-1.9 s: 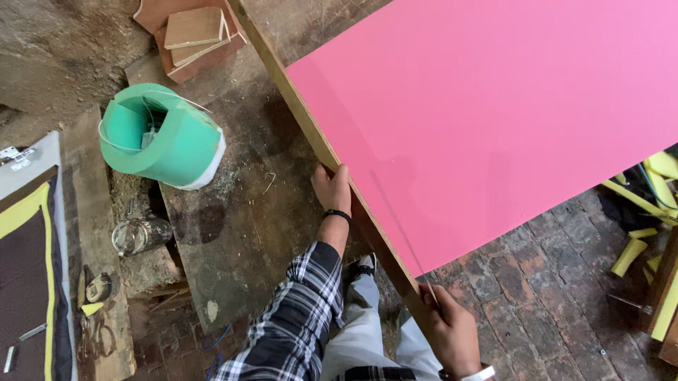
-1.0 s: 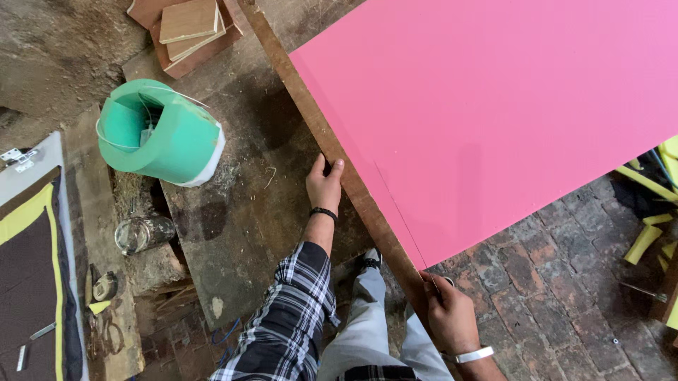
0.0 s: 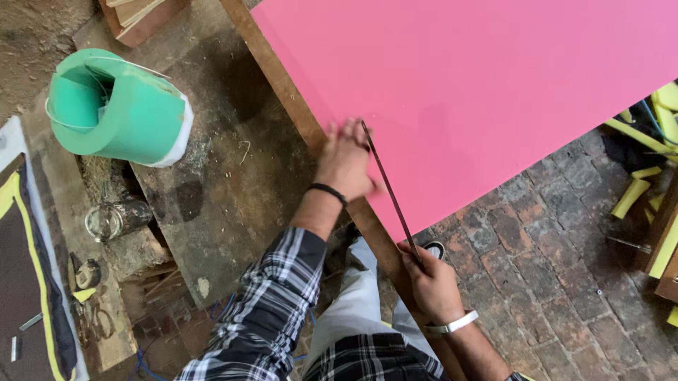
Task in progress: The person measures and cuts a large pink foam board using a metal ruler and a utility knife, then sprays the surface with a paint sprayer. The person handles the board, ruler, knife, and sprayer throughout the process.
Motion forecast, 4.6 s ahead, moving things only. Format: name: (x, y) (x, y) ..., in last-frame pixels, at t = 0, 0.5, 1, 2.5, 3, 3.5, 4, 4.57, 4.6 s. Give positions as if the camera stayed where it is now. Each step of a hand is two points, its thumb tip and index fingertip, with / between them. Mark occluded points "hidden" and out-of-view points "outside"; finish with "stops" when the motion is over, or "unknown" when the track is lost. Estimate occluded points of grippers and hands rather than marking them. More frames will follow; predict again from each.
long wooden straightedge: (316, 143) (317, 144) (314, 140) (318, 136) (321, 140) (331, 141) (353, 146) stops
long flat metal blade: (393, 196) (394, 197) (393, 194) (392, 161) (374, 161) (344, 92) (287, 49) (300, 56) (302, 61)
left hand: (369, 177)/(366, 124) (389, 205)/(371, 125) (358, 157)/(343, 124) (332, 148)/(302, 121) (337, 151)/(305, 117) (348, 155)/(313, 119) (371, 164)/(345, 136) (368, 156)/(338, 125) (367, 155)/(340, 129)
right hand: (407, 257)/(402, 246) (406, 256)/(402, 247) (408, 255)/(402, 247) (402, 227)/(396, 222) (387, 221)/(386, 223) (374, 150)/(374, 140) (328, 86)/(320, 66) (315, 80)/(305, 57) (319, 86)/(308, 63)

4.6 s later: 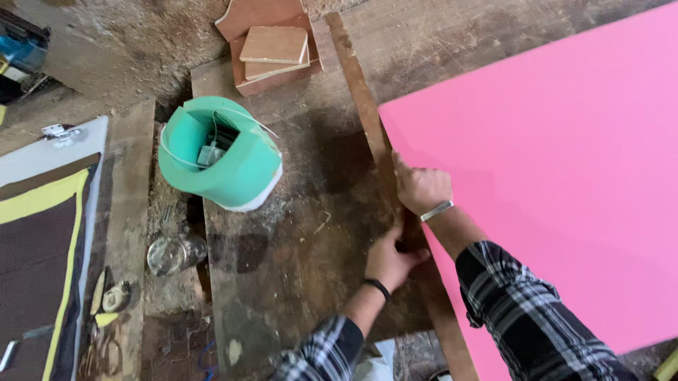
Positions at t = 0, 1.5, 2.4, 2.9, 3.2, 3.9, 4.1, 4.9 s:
long wooden straightedge: (413, 234) (391, 215) (408, 235) (391, 217) (386, 207) (390, 214) (396, 225) (412, 241)
long flat metal blade: (390, 146) (443, 321) (387, 150) (428, 281) (451, 357) outside outside (384, 135)
left hand: (427, 251)/(405, 216) (403, 225)/(380, 182) (418, 253)/(396, 218) (403, 223)/(383, 180) (396, 213)/(375, 171) (401, 220)/(379, 180) (408, 235)/(386, 195) (426, 278)/(400, 216)
right hand: (398, 172)/(394, 149) outside/(462, 341) (396, 167)/(394, 156) (440, 308)/(431, 279) outside/(461, 371) outside outside (396, 161)/(392, 147)

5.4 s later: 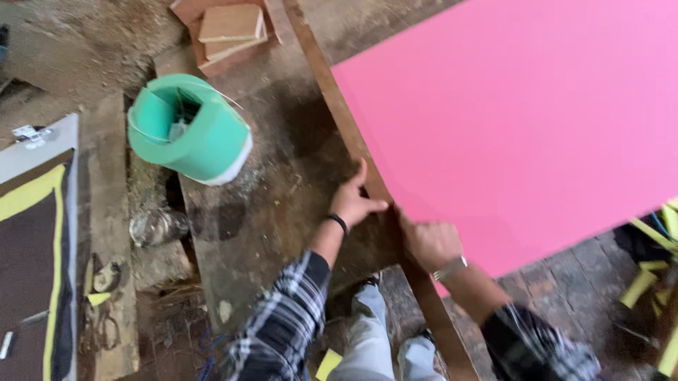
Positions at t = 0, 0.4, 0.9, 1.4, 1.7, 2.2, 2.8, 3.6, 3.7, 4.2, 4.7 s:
long wooden straightedge: (379, 194) (376, 195) (366, 193) (302, 234) (275, 261) (142, 330) (149, 277) (137, 290) stops
long flat metal blade: (397, 210) (435, 303) outside (449, 283) (420, 252) (347, 259) (385, 257) (491, 225) (480, 210) (376, 130) (356, 109)
left hand: (386, 203)/(364, 153) (372, 187)/(350, 140) (356, 183)/(332, 150) (322, 220)/(312, 195) (327, 258)/(320, 251) (234, 297)/(216, 291) (208, 273)/(177, 274) (388, 247)/(390, 248) (390, 243)/(393, 244) (350, 181)/(348, 168) (355, 137)/(348, 111)
right hand: (409, 228)/(398, 205) (455, 360)/(445, 313) outside (470, 354)/(475, 328) (450, 321)/(452, 293) (387, 318)/(383, 292) (409, 326)/(415, 305) (486, 291)/(494, 272) (486, 282)/(491, 258) (400, 189)/(401, 159) (379, 158)/(377, 133)

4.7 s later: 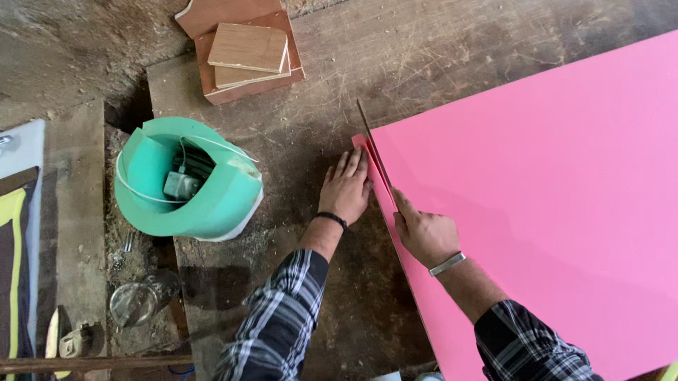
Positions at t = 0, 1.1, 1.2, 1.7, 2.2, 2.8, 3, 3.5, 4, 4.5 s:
long flat metal blade: (377, 157) (413, 252) (418, 264) (442, 330) (451, 353) (541, 367) (614, 290) (657, 256) outside outside
large pink foam board: (561, 217) (561, 217) (561, 217) (561, 217) (561, 217) (561, 217) (616, 208) (630, 210) outside outside
left hand: (369, 181)/(365, 151) (397, 239)/(396, 209) (395, 255)/(395, 225) (393, 331)/(393, 306) (390, 345)/(385, 319) (394, 274)/(378, 254) (396, 230)/(384, 223) (391, 228)/(380, 225) (430, 364)/(409, 343) outside/(433, 371)
right hand: (397, 214)/(397, 186) (428, 292)/(422, 259) (434, 305)/(426, 272) (451, 362)/(448, 328) outside/(464, 371) outside (541, 345)/(542, 339) (581, 304)/(575, 295) (640, 376)/(626, 367) (663, 372)/(646, 362)

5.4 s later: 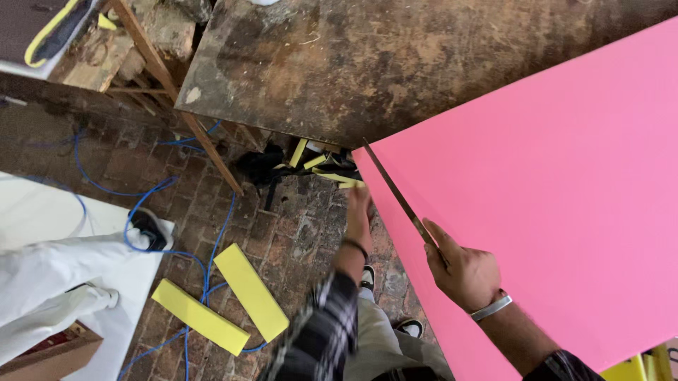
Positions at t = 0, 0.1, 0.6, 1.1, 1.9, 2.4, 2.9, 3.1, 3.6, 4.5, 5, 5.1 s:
long flat metal blade: (399, 196) (395, 193) (399, 199) (407, 215) (431, 256) (427, 256) (416, 242) (409, 222) (411, 250) (405, 263) (411, 282) (423, 320)
left hand: (360, 182)/(360, 182) (356, 160)/(345, 155) (367, 160)/(365, 154) (380, 158)/(371, 154) (396, 165)/(360, 145) (407, 179)/(368, 152) (410, 193)/(375, 154) (410, 186)/(374, 150) (407, 178)/(381, 151) (409, 209)/(389, 185) stops
right hand: (428, 245)/(428, 219) (427, 245)/(425, 220) (430, 247)/(427, 228) (424, 242)/(420, 224) (446, 279)/(438, 257) (437, 273)/(432, 257) (428, 264)/(423, 247) (417, 236)/(414, 227) (416, 261)/(418, 257) (416, 280)/(415, 269) (428, 320)/(420, 292) (438, 361)/(434, 326)

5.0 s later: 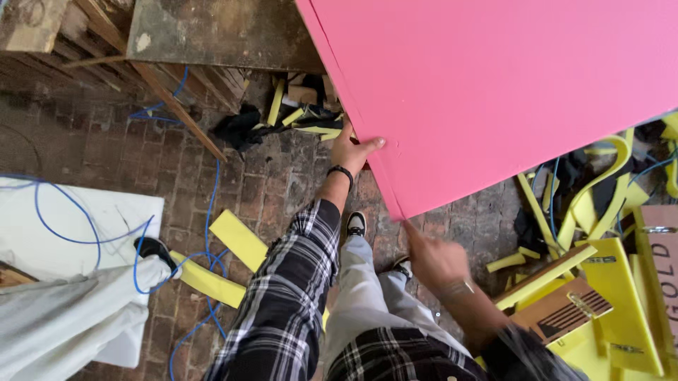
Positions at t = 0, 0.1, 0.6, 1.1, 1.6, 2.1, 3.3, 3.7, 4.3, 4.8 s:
long flat metal blade: (403, 214) (418, 247) (416, 245) (397, 232) (537, 141) (638, 102) (508, 104) (417, 38) (393, 56) (380, 52)
large pink foam board: (493, 69) (493, 69) (493, 69) (493, 69) (493, 69) (604, 22) outside outside outside outside
narrow pink foam strip: hidden hidden (340, 112) (261, 191) (250, 230) (321, 144) (321, 144) (321, 144) (321, 144) hidden
left hand: (387, 140)/(368, 123) (387, 139)/(368, 120) (372, 148)/(352, 117) (276, 222)/(257, 208) (266, 237)/(243, 235) (399, 175)/(376, 164) (262, 84)/(235, 66) (293, 96)/(261, 71) (291, 92)/(258, 68) (291, 107)/(267, 86)
right hand: (422, 246)/(412, 222) (436, 281)/(428, 251) (438, 292)/(433, 265) (453, 278)/(445, 259) (500, 196)/(492, 198) (582, 122)/(574, 143) (452, 140)/(448, 153) (421, 99)/(423, 108) (411, 104)/(418, 114) (396, 100)/(400, 105)

